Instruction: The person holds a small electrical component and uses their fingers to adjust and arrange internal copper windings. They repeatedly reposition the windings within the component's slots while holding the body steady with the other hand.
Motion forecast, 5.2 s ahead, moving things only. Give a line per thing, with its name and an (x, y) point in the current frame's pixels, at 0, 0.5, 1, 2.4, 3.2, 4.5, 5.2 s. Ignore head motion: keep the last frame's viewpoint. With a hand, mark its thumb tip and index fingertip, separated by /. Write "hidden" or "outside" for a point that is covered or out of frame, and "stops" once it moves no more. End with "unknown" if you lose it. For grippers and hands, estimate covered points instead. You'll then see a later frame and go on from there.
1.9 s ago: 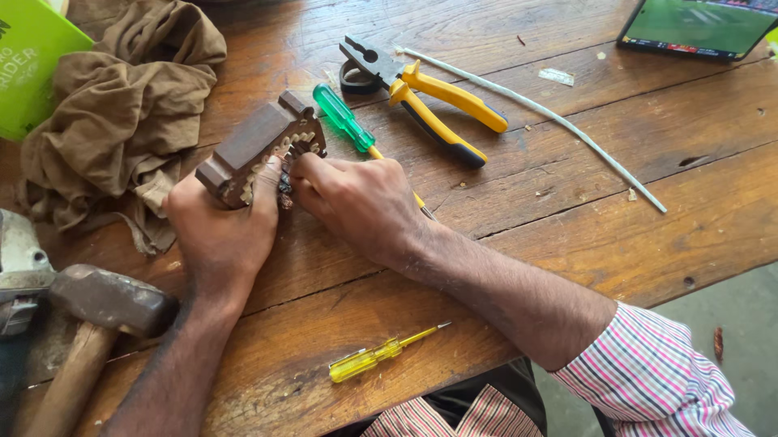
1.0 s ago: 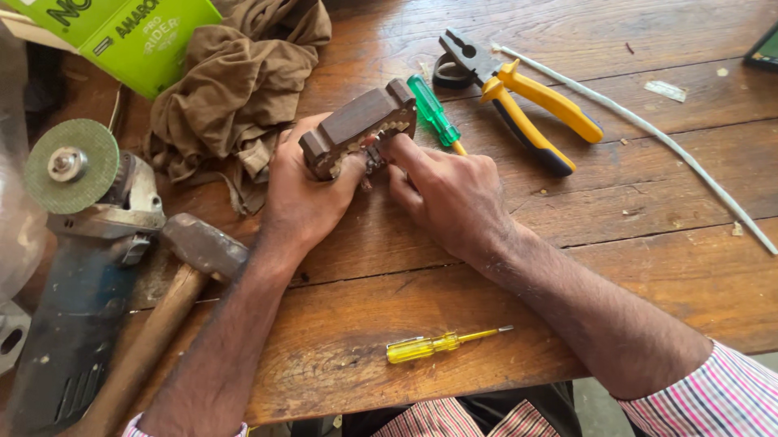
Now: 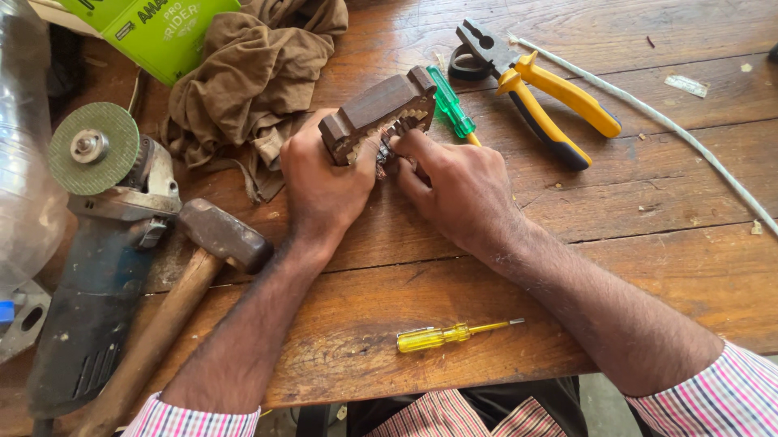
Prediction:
brown motor stator with copper windings: (378, 117) (372, 117) (377, 117) (368, 124) (360, 122) stops
left hand: (373, 132)/(363, 124) (369, 125)/(357, 111) (367, 135)/(355, 106) (365, 149)/(362, 123) (364, 146)/(369, 125) stops
right hand: (396, 167)/(401, 150) (402, 167)/(392, 143) (399, 170)/(388, 123) (395, 162)/(402, 151) (385, 163)/(410, 156) (383, 159)/(399, 161) (378, 161)/(392, 155)

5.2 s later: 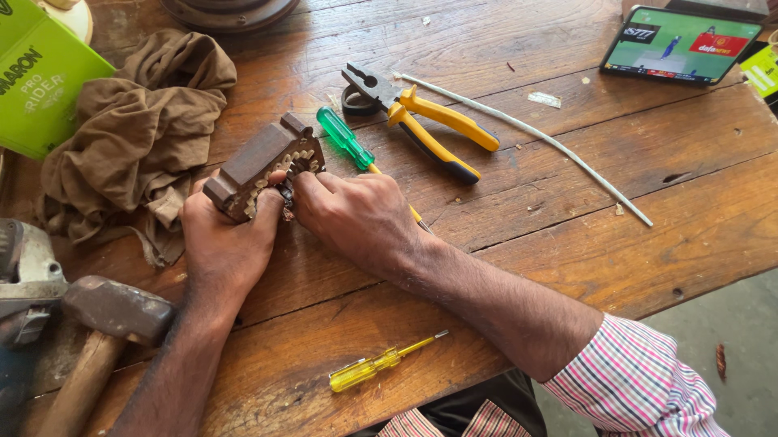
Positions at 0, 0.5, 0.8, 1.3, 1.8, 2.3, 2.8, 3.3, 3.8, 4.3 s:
right hand: (295, 203)/(308, 195) (303, 204)/(319, 188) (307, 204)/(316, 191) (302, 203)/(317, 191) (304, 204)/(315, 190) (309, 198)/(319, 196) (310, 195)/(301, 178) (318, 205)/(285, 174) (307, 195)/(279, 169) (303, 189)/(280, 167)

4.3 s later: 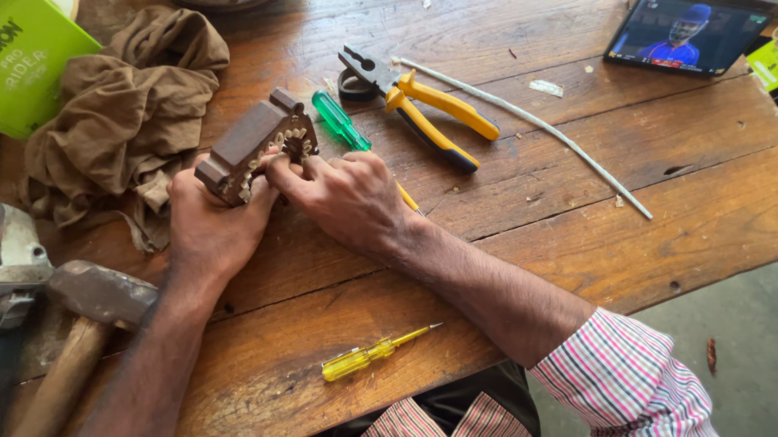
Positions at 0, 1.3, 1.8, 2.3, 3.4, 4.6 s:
brown motor stator with copper windings: (258, 147) (277, 152) (276, 153) (267, 151) (272, 150) (261, 152)
left hand: (279, 176)/(267, 158) (288, 165)/(276, 178) (276, 166)/(264, 151) (282, 164)/(265, 159) (277, 181)/(272, 159) (274, 189)/(272, 164)
right hand: (298, 176)/(275, 153) (304, 185)/(312, 167) (309, 196)/(318, 169) (301, 188)/(321, 184) (314, 187)/(320, 176) (309, 194)/(301, 169)

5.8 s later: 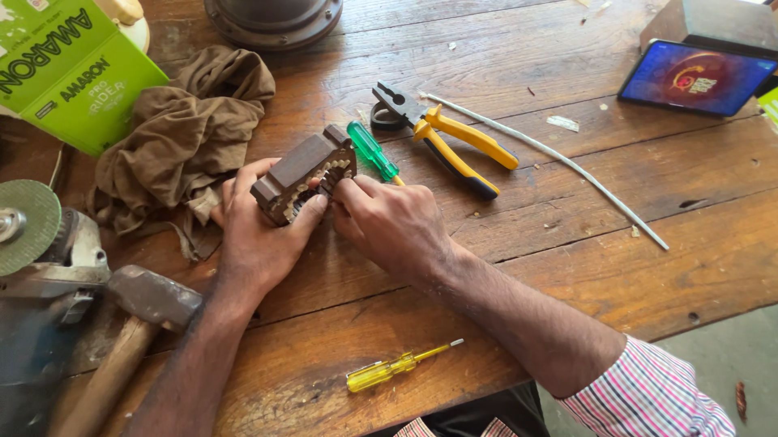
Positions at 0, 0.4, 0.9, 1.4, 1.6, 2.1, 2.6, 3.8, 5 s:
left hand: (321, 205)/(288, 170) (324, 204)/(286, 168) (330, 203)/(288, 166) (321, 204)/(294, 170) (317, 206)/(302, 176) (313, 204)/(305, 179) (314, 206)/(306, 181) (314, 206)/(311, 183) (313, 205)/(301, 173)
right hand: (334, 207)/(347, 198) (339, 204)/(344, 195) (355, 201)/(355, 189) (335, 210)/(340, 185) (335, 213)/(319, 186) (336, 212)/(344, 205) (327, 206)/(323, 186) (334, 212)/(335, 198) (323, 205)/(334, 195)

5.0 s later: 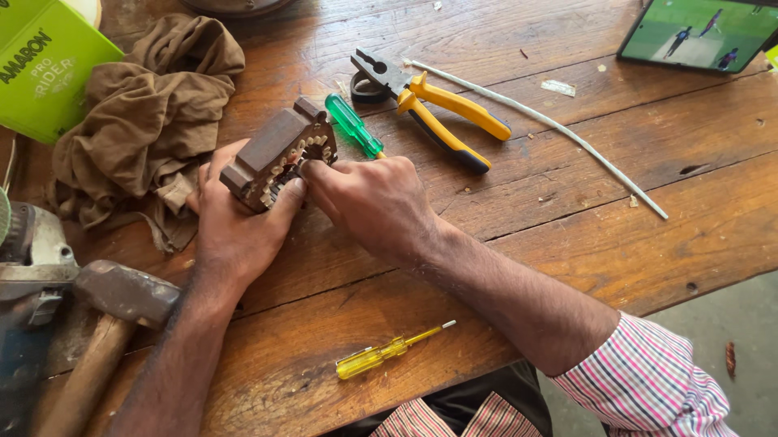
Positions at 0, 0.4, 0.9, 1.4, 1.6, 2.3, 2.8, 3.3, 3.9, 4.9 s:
left hand: (298, 188)/(282, 154) (296, 189)/(287, 167) (283, 170)/(273, 171) (279, 160)/(270, 156) (284, 159)/(270, 147) (296, 192)/(294, 160) (296, 192)/(255, 148) (303, 197)/(291, 161) (301, 196)/(281, 149) (306, 190)/(285, 156)
right hand: (307, 188)/(318, 177) (312, 175)/(305, 150) (299, 183)/(305, 166) (311, 193)/(321, 187) (314, 187)/(322, 185) (316, 187)/(316, 167) (321, 182)/(337, 178) (317, 185)/(326, 174) (318, 195)/(296, 157) (357, 261)/(384, 258)

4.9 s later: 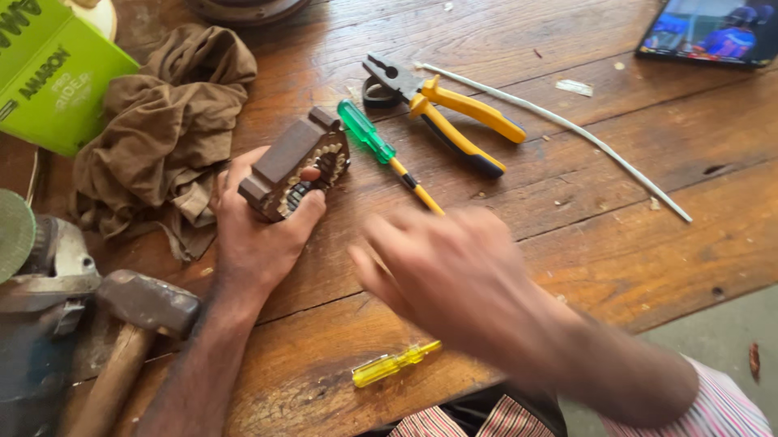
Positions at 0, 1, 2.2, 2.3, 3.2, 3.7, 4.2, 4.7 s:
brown motor stator with copper windings: (295, 164) (305, 161) (318, 162) (319, 162) (296, 163) stops
left hand: (319, 196)/(298, 162) (322, 198)/(279, 150) (337, 208)/(311, 163) (335, 210)/(312, 162) (326, 206)/(283, 156) (326, 200)/(306, 179) (325, 204)/(301, 178) (320, 205)/(301, 165)
right hand: (370, 267)/(397, 264) (444, 386)/(441, 355) (347, 199)/(349, 182) (355, 205)/(343, 185) (327, 192)/(339, 182) (322, 192)/(327, 175) (318, 189)/(325, 177) (332, 196)/(330, 176)

